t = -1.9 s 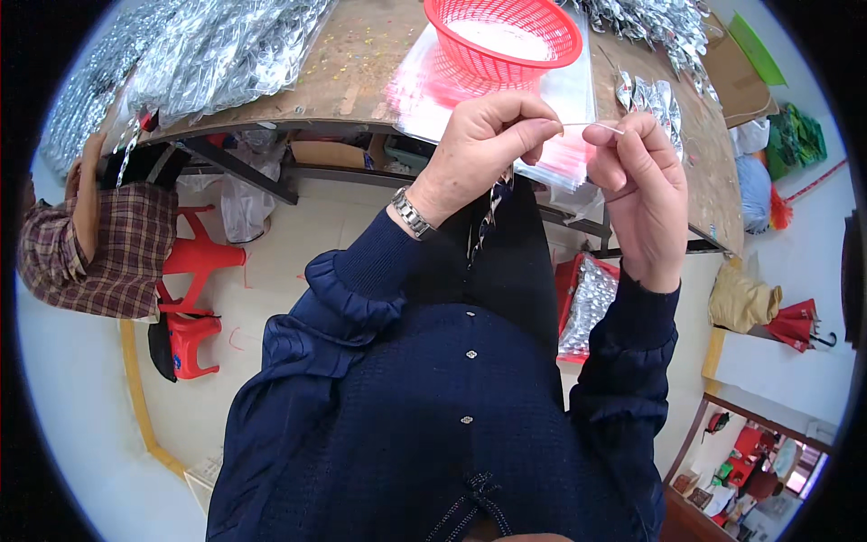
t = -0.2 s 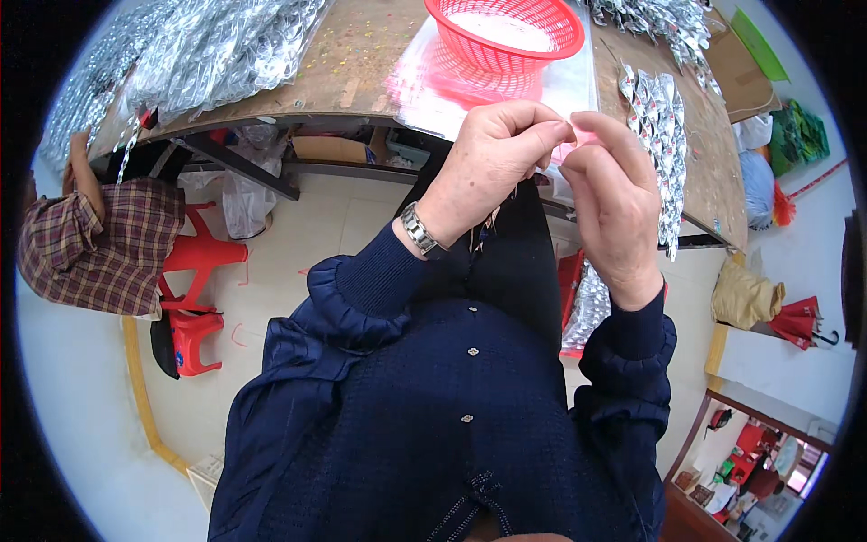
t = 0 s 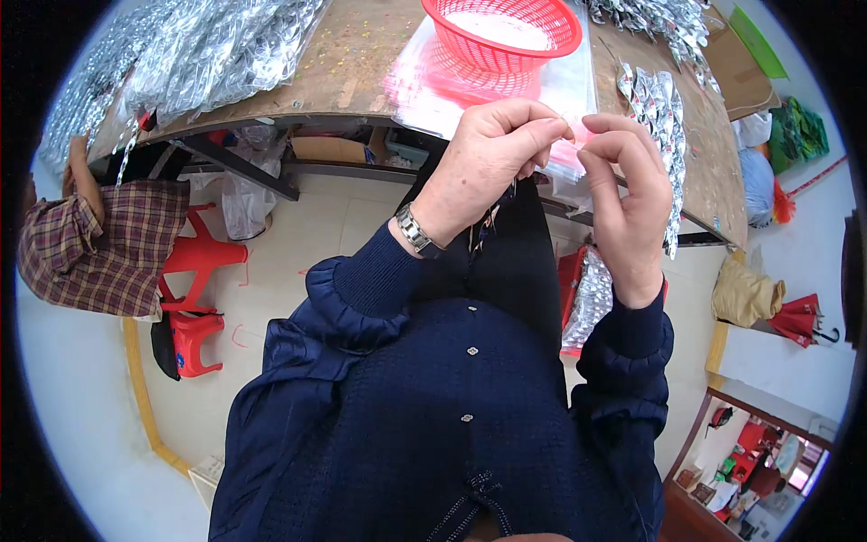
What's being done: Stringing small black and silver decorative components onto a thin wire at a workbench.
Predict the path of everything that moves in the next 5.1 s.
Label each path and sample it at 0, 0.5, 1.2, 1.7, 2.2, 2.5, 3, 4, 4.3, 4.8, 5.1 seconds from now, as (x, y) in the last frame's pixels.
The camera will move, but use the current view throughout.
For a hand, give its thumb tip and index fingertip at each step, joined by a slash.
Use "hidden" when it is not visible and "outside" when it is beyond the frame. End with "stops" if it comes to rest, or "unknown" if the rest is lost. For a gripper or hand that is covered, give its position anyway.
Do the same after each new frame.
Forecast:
twisted silver spiral strip: (490, 217) (493, 218) (493, 222) (483, 240) (480, 249) (482, 251) (485, 248) (490, 242) (488, 238) (484, 209) (486, 235)
thin white string: (576, 141) (583, 139) (589, 141) (582, 145) (579, 144) (580, 145) (576, 145) (583, 147) (602, 150) (596, 144) (599, 160)
left hand: (558, 124)/(570, 134) (570, 141)/(581, 151) (572, 140)/(578, 149) (570, 143)/(576, 151) (572, 147)/(582, 149) (568, 151)/(579, 150) (564, 151)/(573, 151) (570, 142)/(580, 151) (570, 146)/(579, 155) (535, 126)/(542, 139) (559, 147)/(564, 159)
right hand: (592, 154)/(596, 152) (599, 142)/(597, 143) (609, 144)/(607, 138) (598, 155)/(600, 147) (593, 153)/(596, 149) (594, 154)/(597, 153) (591, 157)/(595, 155) (603, 148)/(592, 143) (639, 146)/(629, 138) (690, 156)/(685, 155) (656, 151)/(657, 136)

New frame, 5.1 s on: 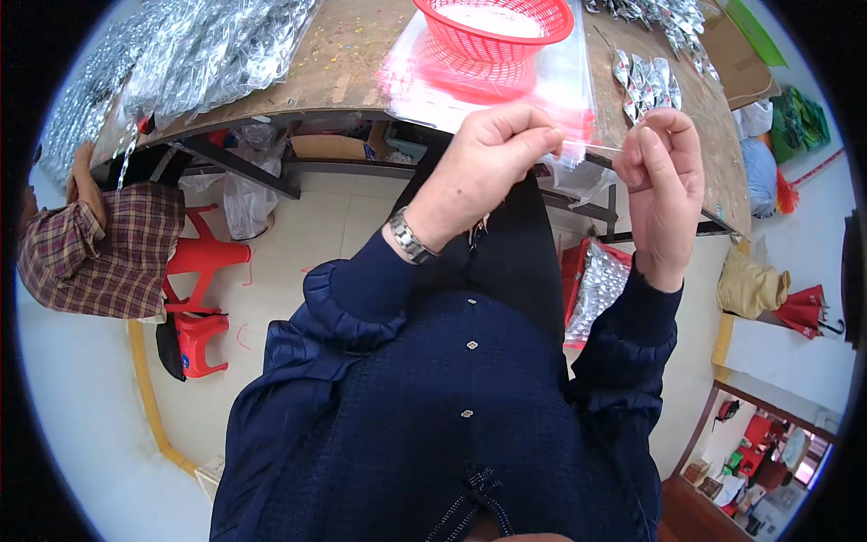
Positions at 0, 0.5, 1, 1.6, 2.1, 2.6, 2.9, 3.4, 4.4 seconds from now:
twisted silver spiral strip: (481, 224) (434, 198) (436, 197) (494, 224) (542, 212) (665, 165) (648, 147) (631, 138) hidden
thin white string: (593, 145) (562, 112) (563, 109) (532, 156) (568, 143) (665, 54) hidden hidden hidden
left hand: (552, 132)/(558, 145) (423, 83)/(430, 96) (429, 81)/(437, 87) (543, 169)/(553, 166) (595, 160)/(600, 160) (559, 178)/(567, 167) (548, 197)/(558, 194) (540, 208)/(548, 207) (426, 76)/(441, 69)
right hand: (652, 134)/(652, 118) (701, 146)/(699, 137) (681, 148)/(679, 137) (569, 194)/(562, 177) (540, 226)/(541, 227) (669, 137)/(669, 151) (652, 107)/(659, 113) (644, 102)/(654, 105) (594, 72)/(599, 71)

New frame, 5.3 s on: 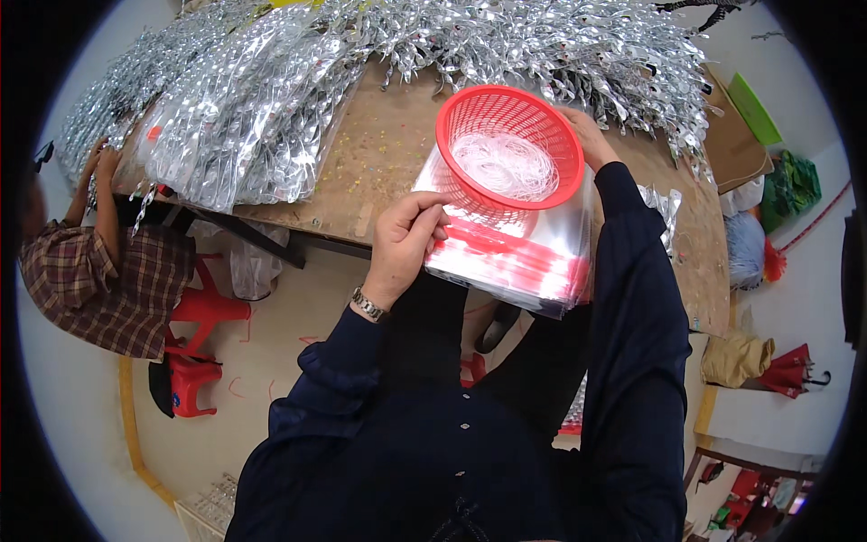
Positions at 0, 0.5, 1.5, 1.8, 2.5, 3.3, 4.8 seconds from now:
twisted silver spiral strip: hidden (602, 98) (497, 262) (452, 241) (436, 243) (432, 249) (467, 269)
left hand: (434, 209)/(446, 201) (439, 211)/(451, 201) (470, 289)/(471, 272) (458, 268)/(466, 268) (449, 246)/(460, 249) (447, 242)/(458, 244) (494, 226)/(496, 228)
right hand: (548, 112)/(541, 109) (608, 133)/(600, 124) (574, 200)/(573, 189) (534, 159)/(534, 149) (526, 150)/(528, 147) (521, 150)/(526, 145) (531, 270)/(538, 268)

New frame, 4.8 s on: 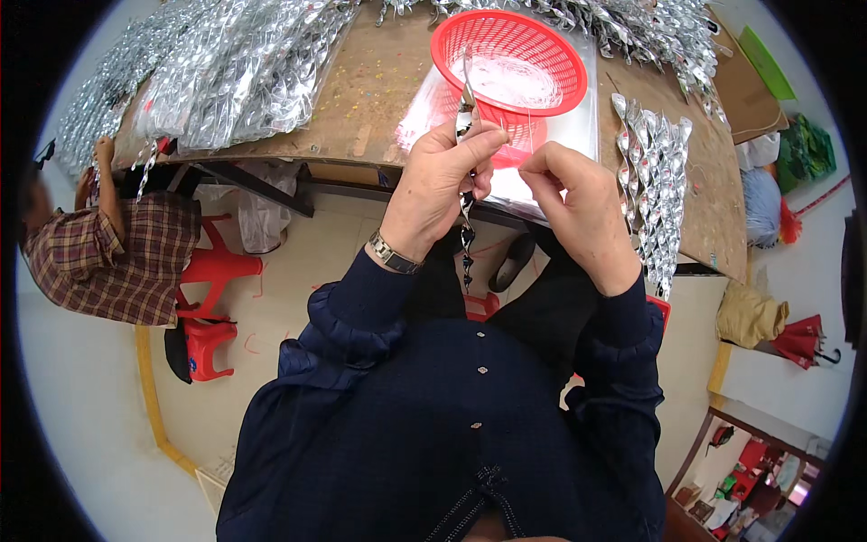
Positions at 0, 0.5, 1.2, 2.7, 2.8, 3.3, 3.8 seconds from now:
twisted silver spiral strip: (467, 176) (469, 181) (470, 185) (523, 158) (524, 160) (534, 179) (528, 208)
thin white string: (526, 135) (509, 140) (521, 160) (547, 140) (547, 140) (546, 140) (533, 159)
left hand: (493, 130)/(496, 134) (497, 146)/(500, 143) (492, 144)/(506, 154) (514, 185)/(513, 173) (515, 187)/(513, 175) (519, 209)/(521, 185) (513, 202)/(527, 192)
right hand: (536, 176)/(543, 174) (513, 176)/(511, 150) (537, 169)/(532, 168) (561, 170)/(565, 173) (561, 171)/(565, 173) (567, 173)/(570, 167) (554, 202)/(549, 203)

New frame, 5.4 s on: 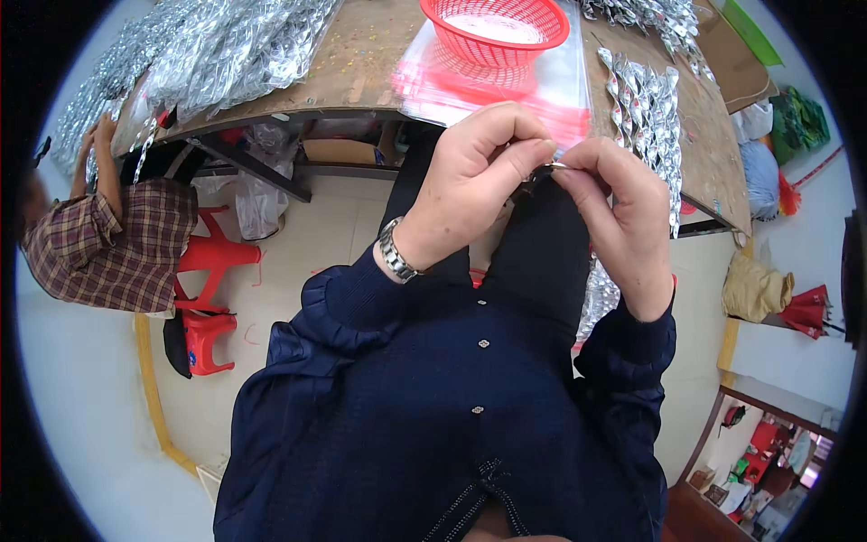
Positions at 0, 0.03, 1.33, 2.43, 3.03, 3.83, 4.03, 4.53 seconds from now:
twisted silver spiral strip: (534, 178) (534, 179) (538, 175) (567, 196) (560, 165) (556, 176) (556, 168) (557, 176)
thin white string: (557, 164) (557, 164) (561, 186) (568, 174) (563, 185) stops
left hand: (539, 151)/(543, 152) (541, 150)/(544, 151) (470, 95)/(490, 98) (545, 139)/(559, 125) (557, 168)/(568, 142) (547, 166)/(560, 143) (551, 172)/(563, 149) (546, 171)/(556, 149)
right hand: (569, 173)/(575, 167) (570, 172)/(576, 167) (609, 226)/(598, 208) (594, 189)/(591, 176) (577, 191)/(572, 184) (569, 198)/(565, 176) (575, 193)/(569, 187) (576, 196)/(573, 180)

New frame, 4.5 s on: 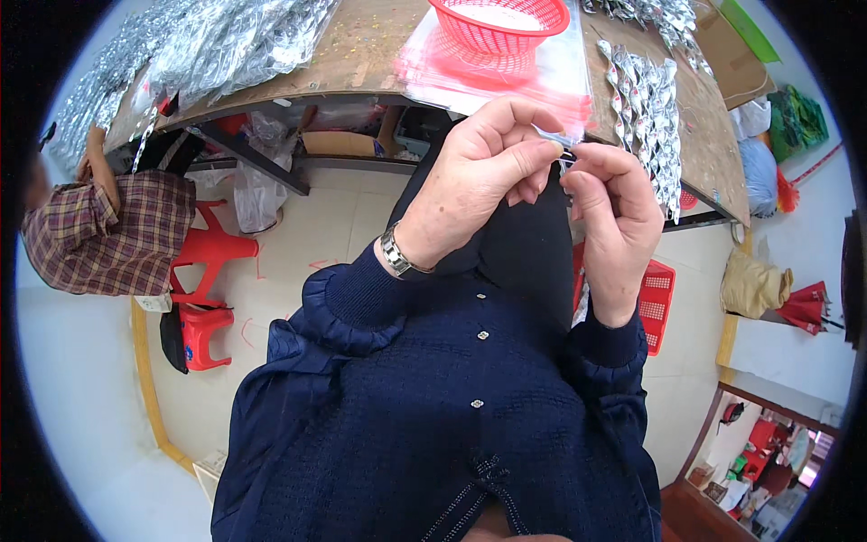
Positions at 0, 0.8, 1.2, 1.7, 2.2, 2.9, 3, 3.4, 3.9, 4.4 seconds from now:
thin white string: (565, 161) (571, 163) (566, 155) (569, 160) (566, 161) (553, 180) (553, 181) (559, 176) (599, 134) (621, 127)
left hand: (550, 143)/(560, 124) (555, 165)/(564, 165) (546, 152)/(555, 153) (548, 157)/(557, 158) (549, 159)/(559, 160) (547, 158)/(554, 155) (549, 161)/(555, 158) (555, 164)/(556, 162) (575, 146)/(584, 135) (590, 134)/(600, 137)
right hand: (580, 170)/(577, 153) (583, 165)/(576, 150) (563, 176)/(557, 134) (550, 178)/(551, 132) (550, 180)/(552, 130) (596, 163)/(584, 123) (592, 165)/(580, 125) (594, 158)/(594, 150) (618, 139)/(613, 138) (663, 124)/(652, 126)

